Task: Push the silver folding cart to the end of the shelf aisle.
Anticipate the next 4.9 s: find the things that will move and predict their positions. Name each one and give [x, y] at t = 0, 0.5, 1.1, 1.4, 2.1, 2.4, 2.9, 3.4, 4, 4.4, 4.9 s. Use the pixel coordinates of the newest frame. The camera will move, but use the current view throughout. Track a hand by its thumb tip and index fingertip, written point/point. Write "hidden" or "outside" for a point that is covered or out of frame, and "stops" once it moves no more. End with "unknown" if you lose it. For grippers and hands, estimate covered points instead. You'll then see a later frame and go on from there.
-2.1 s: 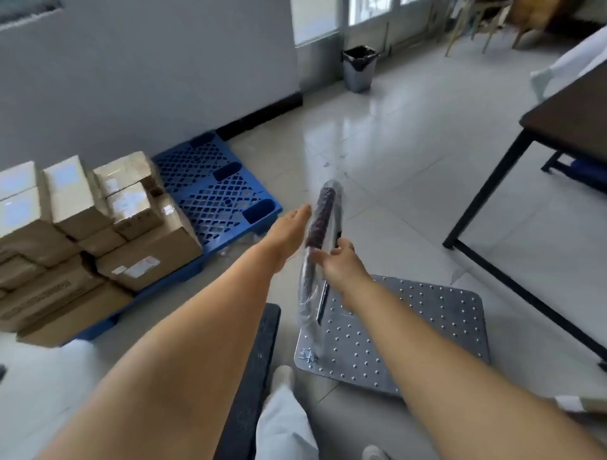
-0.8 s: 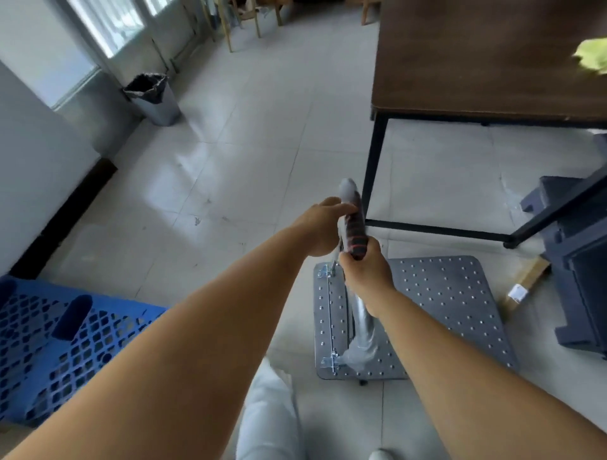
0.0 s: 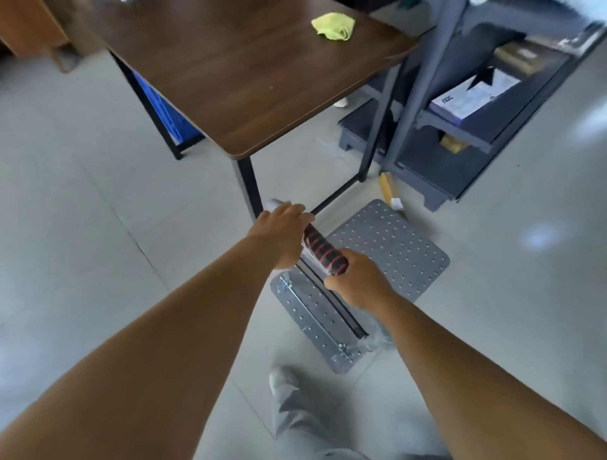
silver folding cart: [356, 280] [317, 255] [269, 327] [263, 356] [338, 346] [378, 319] [441, 258] [523, 224] outside outside outside
left hand: [298, 242]/[314, 207] [269, 235]/[279, 224] [252, 305]/[258, 299] [261, 317]/[267, 315] [338, 309]/[353, 305] [376, 271]/[382, 273] [449, 217]/[453, 223] [540, 190]/[550, 186] outside outside outside
right hand: [328, 278]/[328, 259] [280, 260]/[297, 262] [271, 356]/[279, 351] [279, 377]/[283, 372] [375, 367]/[377, 365] [404, 324]/[411, 318] [475, 266]/[481, 261] [571, 228]/[573, 226] outside outside outside

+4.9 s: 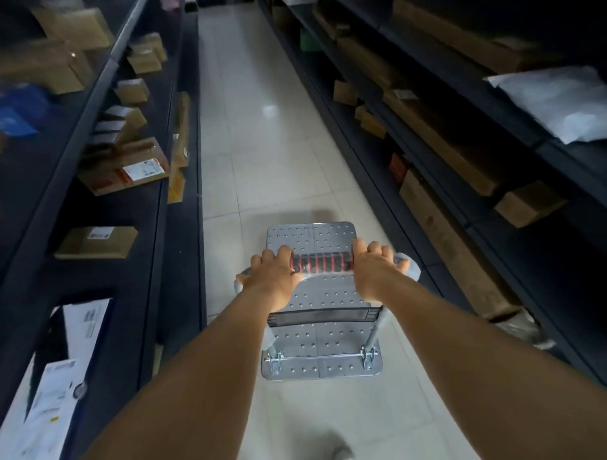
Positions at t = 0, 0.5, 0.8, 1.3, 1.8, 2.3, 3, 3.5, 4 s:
silver folding cart: [320, 297] [308, 190] [301, 147] [295, 96] [282, 64] [278, 39] [267, 18] [262, 6] outside
left hand: [295, 272]/[288, 256] [293, 170]/[292, 162] [284, 129]/[283, 123] [284, 81]/[278, 78] [274, 51]/[271, 51] [271, 29]/[268, 29] [264, 7]/[261, 9] outside outside
right hand: [373, 285]/[358, 249] [352, 176]/[342, 156] [336, 135]/[327, 119] [320, 89]/[311, 77] [306, 59]/[300, 47] [298, 32]/[292, 25] [287, 13]/[283, 5] outside outside

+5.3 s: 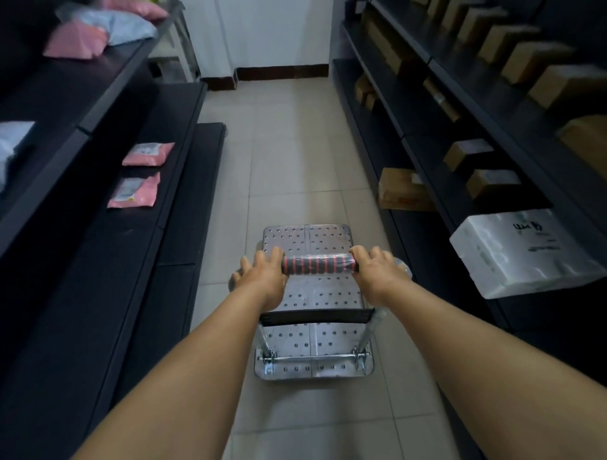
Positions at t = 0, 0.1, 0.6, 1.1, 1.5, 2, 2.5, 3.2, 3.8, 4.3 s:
silver folding cart: [315, 299] [312, 286] [308, 229] [305, 189] [299, 163] [296, 134] [295, 114] [293, 92] [292, 75] [287, 71]
left hand: [285, 272]/[282, 261] [281, 246]/[279, 236] [286, 150]/[283, 142] [284, 100]/[282, 97] [277, 73]/[276, 71] [276, 44]/[275, 43] [276, 25]/[275, 26] [275, 10]/[273, 11] outside outside
right hand: [357, 272]/[351, 253] [349, 248]/[344, 231] [336, 159]/[333, 146] [325, 106]/[323, 96] [313, 78]/[312, 70] [312, 49]/[307, 42] [308, 31]/[304, 25] [300, 11]/[299, 6] [296, 7]/outside outside

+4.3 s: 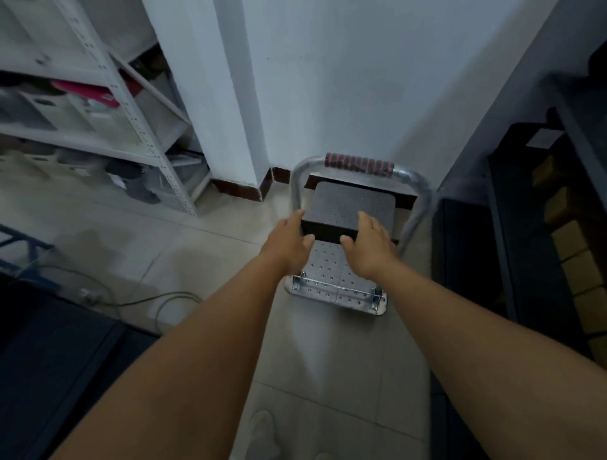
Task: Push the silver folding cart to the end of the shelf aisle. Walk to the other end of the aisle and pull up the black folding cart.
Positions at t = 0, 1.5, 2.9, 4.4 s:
left hand: [313, 232]/[303, 204] outside unknown
right hand: [343, 234]/[362, 209] outside unknown

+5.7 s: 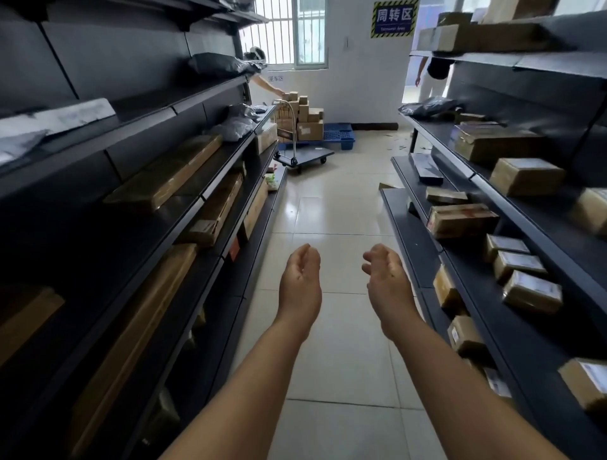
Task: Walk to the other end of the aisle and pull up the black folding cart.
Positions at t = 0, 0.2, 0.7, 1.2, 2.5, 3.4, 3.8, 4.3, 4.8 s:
black folding cart: [302, 152] [302, 152] [302, 152] [302, 152] [302, 152] [302, 152] [302, 152] [297, 107] [299, 108]
left hand: [314, 246]/[309, 241] [314, 208]/[311, 208] [304, 150]/[303, 155] [309, 124]/[307, 127] [295, 96]/[294, 99] [286, 92]/[286, 94] [287, 91]/[285, 93] [286, 96]/[283, 98] [287, 98]/[284, 99]
right hand: [379, 244]/[369, 245] [366, 205]/[359, 209] [338, 148]/[338, 153] [335, 121]/[334, 127] [308, 95]/[307, 97] [295, 88]/[295, 92] [292, 89]/[292, 93] [286, 100]/[288, 102] [289, 104]/[290, 106]

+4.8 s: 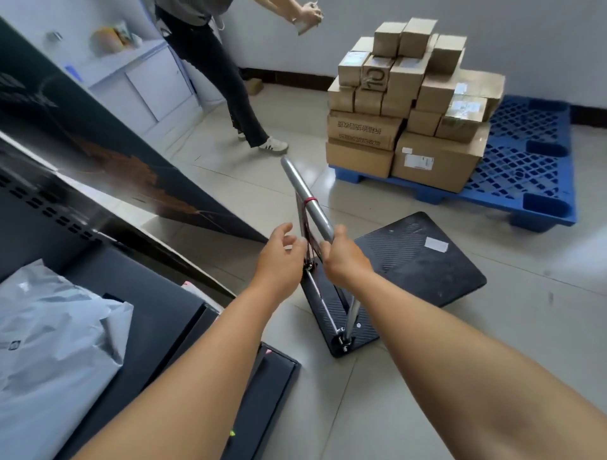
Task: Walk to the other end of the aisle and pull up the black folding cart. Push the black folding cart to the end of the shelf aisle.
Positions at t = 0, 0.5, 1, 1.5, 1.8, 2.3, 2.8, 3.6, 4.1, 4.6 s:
black folding cart: [379, 275] [398, 267] [406, 256] [413, 249] [430, 253] [467, 258] [506, 265] [530, 300] [531, 322] [486, 344]
left hand: [302, 235]/[293, 219] [348, 201]/[352, 168] [351, 170]/[371, 165] [376, 148]/[381, 137] [397, 141]/[407, 127] [462, 138]/[476, 125] [528, 121]/[556, 119] [593, 142]/[605, 143] outside [581, 177]/[587, 184]
right hand: [323, 240]/[330, 241] [378, 227]/[386, 233] [369, 191]/[376, 200] [378, 149]/[384, 161] [399, 136]/[402, 151] [468, 133]/[469, 149] [545, 127]/[547, 142] [582, 144]/[576, 160] [587, 155]/[580, 166] [541, 175]/[527, 176]

